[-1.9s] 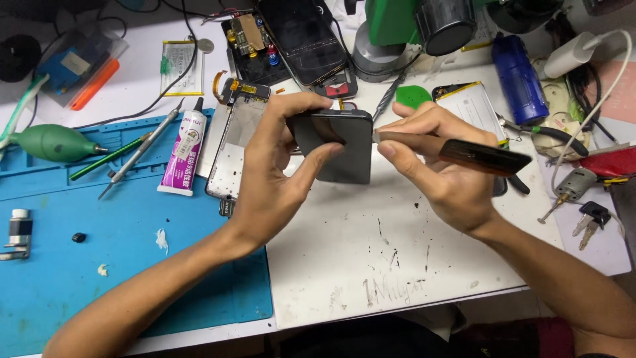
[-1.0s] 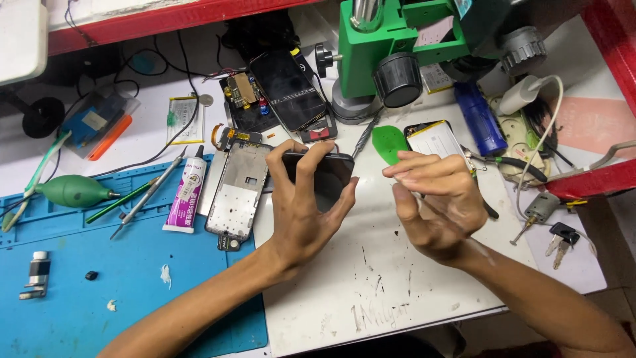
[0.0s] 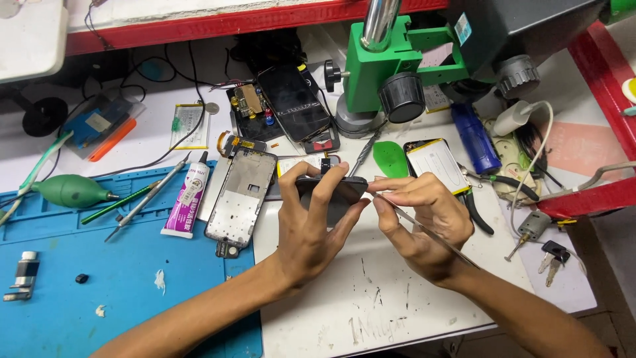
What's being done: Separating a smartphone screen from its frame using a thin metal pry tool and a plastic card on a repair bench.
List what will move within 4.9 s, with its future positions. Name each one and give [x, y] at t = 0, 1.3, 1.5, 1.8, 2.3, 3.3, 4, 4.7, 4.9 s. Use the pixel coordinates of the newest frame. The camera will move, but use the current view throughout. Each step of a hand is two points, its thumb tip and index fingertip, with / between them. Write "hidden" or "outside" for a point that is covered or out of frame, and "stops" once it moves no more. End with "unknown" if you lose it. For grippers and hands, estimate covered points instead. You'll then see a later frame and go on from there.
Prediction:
black smartphone: [336, 197] [329, 206] stops
black and orange pry card: [427, 231] [402, 260] [397, 263] [403, 257] [422, 236] [430, 244] [465, 266] [414, 272] [411, 268]
left hand: [357, 199]/[343, 165] [355, 212]/[338, 189] [354, 214]/[338, 195] [354, 215]/[340, 193] [352, 209]/[338, 197] [356, 212]/[342, 214] [359, 212]/[342, 210] [354, 216]/[338, 210] [357, 210]/[338, 208]
right hand: [374, 200]/[387, 200] [362, 213]/[374, 217] [361, 217]/[372, 219] [361, 209]/[373, 210] [370, 220]/[369, 215] [381, 224]/[377, 218] [427, 240]/[418, 231] [374, 254]/[389, 229] [377, 239]/[387, 230]

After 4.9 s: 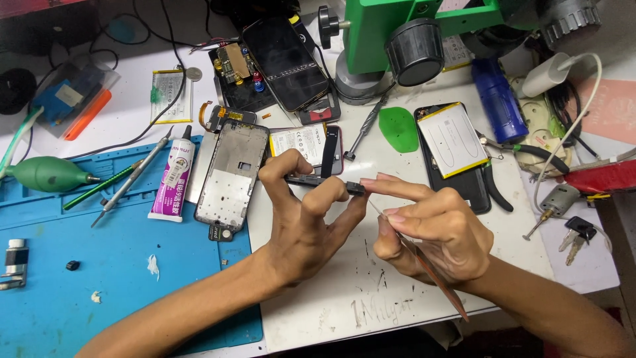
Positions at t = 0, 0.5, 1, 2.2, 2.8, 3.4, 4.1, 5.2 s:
black smartphone: [324, 186] [324, 181] [327, 186] [316, 181] [317, 171] [324, 179] stops
black and orange pry card: [421, 261] [413, 246] [397, 247] [402, 234] [410, 205] [427, 238] [409, 236] [427, 229]
left hand: [359, 190]/[336, 192] [353, 182]/[334, 183] [316, 207]/[328, 188] [339, 204]/[308, 190] [339, 189]/[325, 179] [344, 179]/[335, 169] [345, 178]/[334, 171] [338, 175]/[336, 170]
right hand: [382, 224]/[394, 218] [375, 211]/[394, 210] [367, 204]/[380, 203] [374, 210]/[365, 202] [370, 195]/[369, 189] [388, 201]/[404, 201] [367, 192]/[387, 194] [389, 200]/[410, 196]

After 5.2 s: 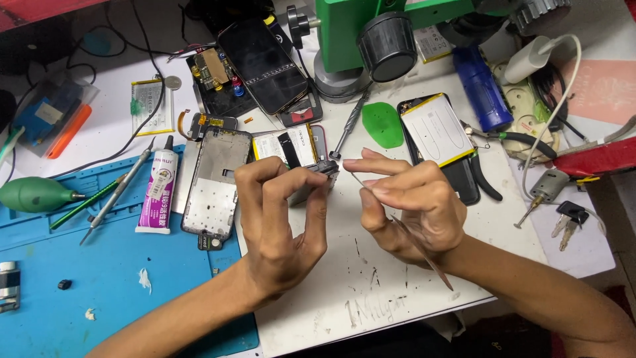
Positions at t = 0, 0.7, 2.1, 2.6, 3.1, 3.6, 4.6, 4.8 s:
black smartphone: [300, 187] [303, 191] [301, 190] [302, 194] stops
black and orange pry card: [405, 229] [379, 234] [413, 184] [417, 181] [413, 222] [407, 238] [400, 214] [402, 191]
left hand: [315, 179]/[310, 175] [319, 183]/[314, 177] [319, 181]/[308, 178] [322, 187]/[308, 183] stops
right hand: [368, 200]/[386, 196] [347, 191]/[359, 192] [357, 182]/[367, 174] [362, 184]/[369, 175] [364, 196]/[379, 192] [361, 203]/[375, 198] [351, 188]/[362, 186] [356, 185]/[363, 177]

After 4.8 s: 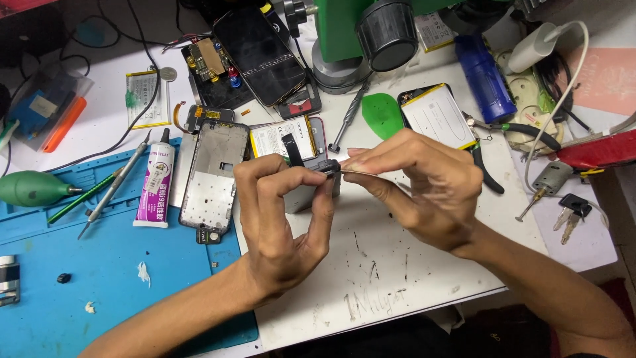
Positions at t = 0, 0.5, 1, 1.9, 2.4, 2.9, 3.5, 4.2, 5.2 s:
black and orange pry card: [401, 185] [413, 228] [388, 238] [413, 230] [397, 232] [379, 231] [406, 191] [399, 233] [409, 233]
left hand: [323, 177]/[309, 173] [323, 177]/[309, 172] [322, 183]/[311, 180] [317, 170]/[301, 168] [323, 179]/[307, 178] [321, 181]/[305, 178] [321, 180]/[305, 179] [325, 191]/[311, 188] [327, 185]/[310, 183]
right hand: [354, 179]/[361, 170] [361, 201]/[378, 192] [344, 199]/[360, 190] [366, 196]/[385, 187] [349, 198]/[363, 193] [341, 188]/[354, 193] [357, 180]/[366, 172] [356, 205]/[366, 196] [356, 202]/[370, 197]

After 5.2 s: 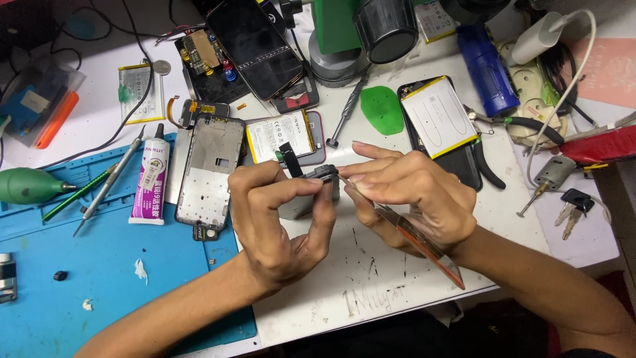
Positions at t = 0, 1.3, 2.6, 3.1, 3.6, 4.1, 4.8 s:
black smartphone: [300, 196] [298, 195] [296, 196] [301, 199] [304, 200] [311, 187] [308, 187]
black and orange pry card: [407, 231] [394, 233] [397, 195] [401, 226] [387, 243] [422, 205] [384, 248]
left hand: [324, 182]/[305, 180] [318, 178]/[302, 172] [317, 181]/[301, 176] [321, 186]/[306, 181] [326, 194]/[311, 184] [292, 177]/[288, 175] [290, 180]/[281, 180]
right hand: [354, 199]/[368, 194] [346, 193]/[362, 189] [345, 181]/[351, 175] [357, 192]/[364, 190] [367, 214]/[357, 199] [361, 172]/[378, 164] [343, 206]/[355, 200]

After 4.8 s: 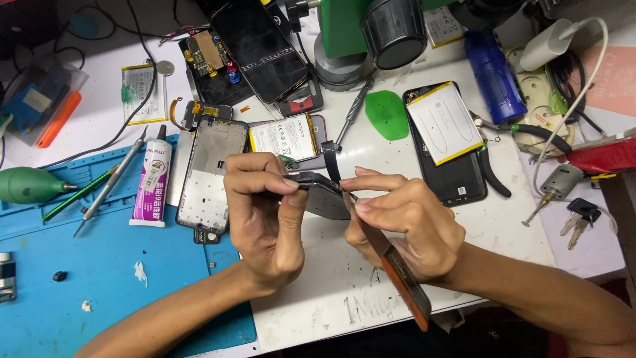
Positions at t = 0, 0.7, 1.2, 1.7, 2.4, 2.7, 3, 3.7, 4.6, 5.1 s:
black smartphone: [314, 195] [324, 196] [323, 199] [317, 198] [324, 198] [318, 186] [315, 197] [309, 235] [308, 214] [311, 204]
black and orange pry card: [390, 259] [375, 262] [378, 263] [385, 258] [421, 206] [416, 179] [409, 157] [367, 168] [374, 153] [384, 150]
left hand: [295, 188]/[287, 188] [284, 202]/[285, 201] [280, 209]/[284, 209] [276, 209]/[280, 210] [286, 198]/[286, 199] [286, 175]/[275, 166] [305, 165]/[313, 158] [348, 223]/[351, 154] [362, 226]/[333, 159] [337, 225]/[305, 172]
right hand: [348, 214]/[361, 209] [344, 212]/[358, 207] [357, 218]/[349, 207] [352, 217]/[346, 202] [352, 211]/[352, 193] [369, 181]/[356, 162] [360, 168]/[366, 151] [343, 191]/[337, 183] [350, 173]/[349, 165] [358, 170]/[358, 165]

